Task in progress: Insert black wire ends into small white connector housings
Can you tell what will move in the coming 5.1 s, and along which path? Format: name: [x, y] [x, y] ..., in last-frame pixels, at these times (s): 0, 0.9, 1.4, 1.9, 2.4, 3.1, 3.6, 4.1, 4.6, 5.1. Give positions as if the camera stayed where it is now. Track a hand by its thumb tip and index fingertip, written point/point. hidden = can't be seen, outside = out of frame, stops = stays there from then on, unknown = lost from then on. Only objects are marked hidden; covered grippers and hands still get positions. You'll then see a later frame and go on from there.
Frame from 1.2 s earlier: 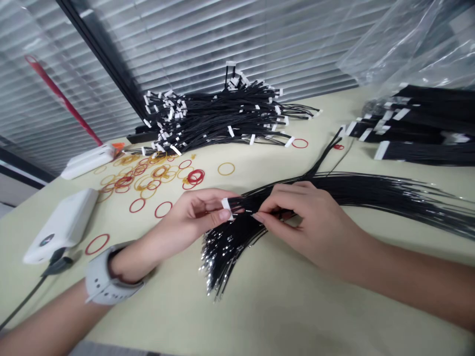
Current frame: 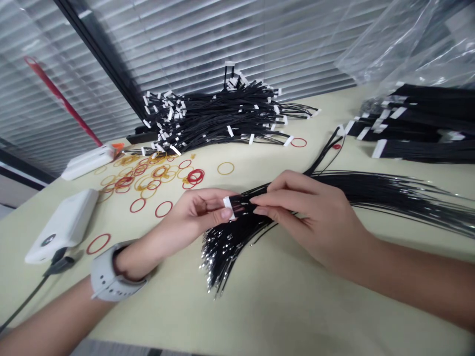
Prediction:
white connector housing with black wires: [230, 207] [232, 211] [232, 212] [232, 214] [234, 221] [232, 215] [233, 215] [236, 218] stops
black wire with metal terminal: [254, 206] [248, 214] [248, 213] [247, 219] [247, 223] [254, 217] [255, 209] [249, 221] [248, 224] [246, 229]
left hand: [237, 212]/[245, 199] [238, 219]/[246, 205] [238, 220]/[249, 206] [237, 223]/[250, 207] [238, 229]/[251, 213] [238, 221]/[247, 206] [237, 223]/[248, 208] [240, 227]/[250, 209] [240, 228]/[250, 210] [240, 231]/[251, 212]
right hand: [265, 206]/[252, 208] [266, 216]/[252, 221] [264, 219]/[265, 230] [261, 222]/[265, 235] [262, 225]/[264, 239] [272, 214]/[270, 225] [271, 210]/[266, 216] [266, 221]/[254, 225] [263, 223]/[253, 228] [261, 226]/[250, 232]

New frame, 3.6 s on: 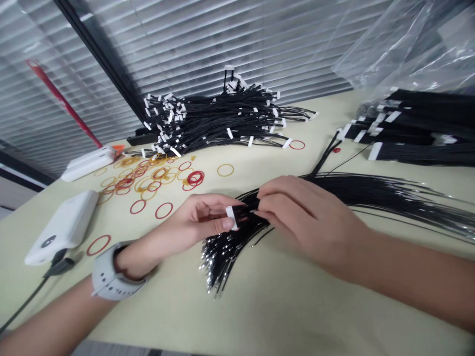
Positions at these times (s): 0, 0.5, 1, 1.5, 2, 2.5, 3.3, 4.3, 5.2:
white connector housing with black wires: [232, 217] [235, 219] [235, 221] [236, 223] [237, 214] [228, 212] [224, 204] [224, 203] [226, 211]
black wire with metal terminal: [254, 211] [248, 222] [247, 225] [245, 230] [243, 225] hidden hidden hidden hidden
black wire with metal terminal: hidden hidden hidden hidden hidden hidden hidden [283, 242] [291, 254]
left hand: [237, 224]/[248, 210] [240, 228]/[249, 210] [240, 229]/[249, 211] [239, 232]/[250, 213] [240, 231]/[250, 199] [226, 216]/[229, 209] [229, 209]/[229, 203] [230, 209]/[227, 209] [231, 216]/[231, 217]
right hand: [270, 211]/[264, 218] [265, 222]/[253, 226] [261, 224]/[253, 229] [260, 227]/[250, 233] [260, 223]/[246, 228] [289, 227]/[275, 223] [293, 218]/[275, 224] [266, 207]/[270, 215] [266, 213]/[270, 225]

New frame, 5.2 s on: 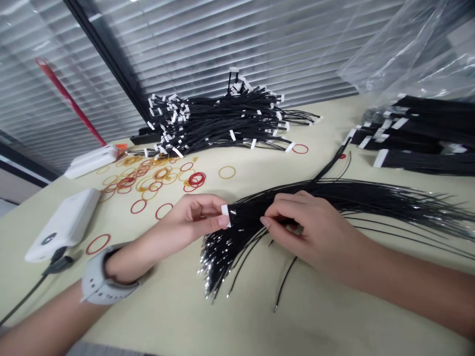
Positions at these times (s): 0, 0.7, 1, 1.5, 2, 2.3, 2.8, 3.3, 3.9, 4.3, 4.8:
white connector housing with black wires: [226, 215] [228, 217] [229, 220] [228, 221] [227, 222] [227, 222] [228, 223] [228, 224] [228, 224] [228, 224] [237, 235]
black wire with metal terminal: [292, 262] [292, 265] [292, 267] [293, 269] [289, 261] [289, 263] [291, 266] [291, 265] [292, 265] [294, 265] [295, 278]
left hand: [232, 220]/[231, 221] [234, 225]/[234, 220] [234, 227]/[236, 224] [235, 228]/[235, 224] [233, 228]/[236, 225] [233, 228]/[234, 225] [234, 228]/[236, 227] [233, 228]/[236, 227] [233, 229]/[236, 225] [232, 230]/[237, 228] [240, 242]/[244, 238]
right hand: [268, 218]/[272, 231] [268, 222]/[272, 235] [268, 225]/[275, 239] [271, 229]/[276, 243] [274, 225]/[278, 237] [272, 224]/[274, 237] [273, 224]/[275, 236] [274, 223]/[276, 235] [272, 227]/[275, 238] [272, 224]/[276, 237] [263, 229]/[268, 240]

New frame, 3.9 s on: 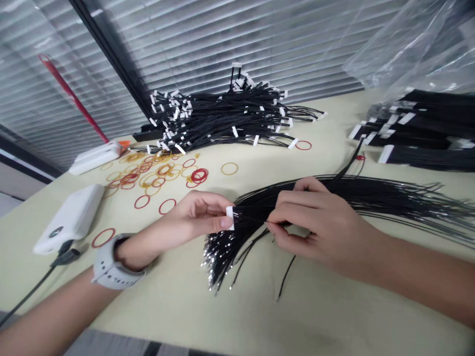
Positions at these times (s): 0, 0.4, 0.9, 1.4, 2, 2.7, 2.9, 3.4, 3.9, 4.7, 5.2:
white connector housing with black wires: [231, 218] [231, 218] [239, 229] [235, 213] [231, 206] [231, 207] [232, 209] [233, 210] [236, 219] [238, 213] [226, 198]
black wire with metal terminal: [294, 258] [297, 258] [298, 270] [301, 266] [303, 254] [311, 260] [309, 260] [307, 264] [302, 270] [302, 273] [307, 229]
left hand: [236, 223]/[239, 219] [235, 224]/[240, 222] [243, 236]/[247, 232] [240, 221]/[243, 219] [235, 209]/[234, 212] [236, 210]/[236, 212] [239, 213]/[239, 213] [237, 215]/[238, 213] [242, 227]/[245, 224] [243, 220]/[245, 217] [232, 202]/[232, 204]
right hand: [275, 221]/[277, 231] [274, 218]/[279, 231] [265, 223]/[271, 234] [259, 221]/[258, 221] [272, 212]/[265, 217] [274, 206]/[272, 210] [273, 206]/[273, 210] [269, 215]/[269, 220] [266, 218]/[265, 226] [265, 217]/[254, 215] [283, 191]/[276, 192]

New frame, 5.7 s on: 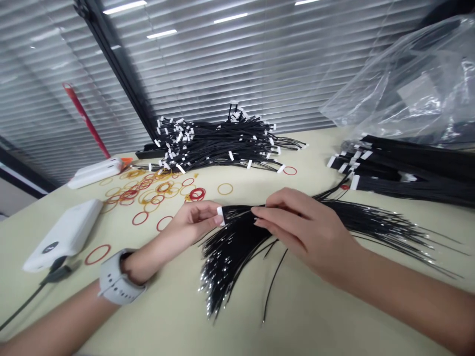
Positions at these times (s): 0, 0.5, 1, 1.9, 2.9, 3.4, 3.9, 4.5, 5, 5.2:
white connector housing with black wires: [221, 216] [226, 226] [226, 225] [228, 229] [232, 229] [229, 224] [228, 223] [226, 222] stops
black wire with metal terminal: [286, 253] [284, 287] [287, 282] [292, 282] [295, 280] hidden hidden hidden hidden hidden
black wire with metal terminal: hidden hidden hidden hidden hidden hidden [260, 251] [258, 231] [269, 217] [273, 218]
left hand: [228, 219]/[227, 218] [230, 229]/[233, 227] [230, 230]/[234, 225] [232, 233]/[235, 230] [236, 236]/[238, 230] [233, 229]/[235, 227] [232, 228]/[233, 226] [230, 226]/[231, 226] [228, 222]/[227, 224] [227, 222]/[227, 224]
right hand: [261, 221]/[255, 221] [254, 233]/[250, 235] [260, 231]/[257, 237] [257, 234]/[251, 238] [261, 239]/[254, 240] unknown

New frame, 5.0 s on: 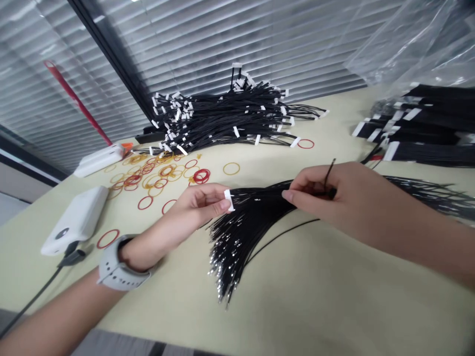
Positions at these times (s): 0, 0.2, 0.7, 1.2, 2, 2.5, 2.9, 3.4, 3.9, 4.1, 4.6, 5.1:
white connector housing with black wires: [229, 200] [230, 200] [230, 201] [231, 203] [234, 209] [238, 213] [241, 216] [247, 220] [248, 225] stops
black wire with metal terminal: [284, 196] [288, 196] [286, 202] [285, 203] [276, 205] [269, 212] [265, 216] [262, 218] [260, 225] [258, 226] [265, 229] [261, 227]
left hand: [235, 204]/[234, 205] [235, 203]/[234, 206] [234, 205]/[235, 206] [236, 206]/[238, 205] [240, 214]/[244, 210] [245, 219]/[251, 213] [246, 222]/[251, 216] [253, 226]/[256, 216] [252, 231]/[257, 219] [253, 229]/[257, 222] stops
right hand: [285, 197]/[299, 208] [291, 198]/[306, 210] [289, 201]/[305, 215] [289, 203]/[303, 214] [281, 206]/[290, 218] [278, 213]/[281, 224] [273, 215]/[277, 228] [271, 217]/[276, 229] [265, 222]/[271, 235] [265, 223]/[271, 234] [279, 231]/[284, 243] [271, 225]/[276, 238]

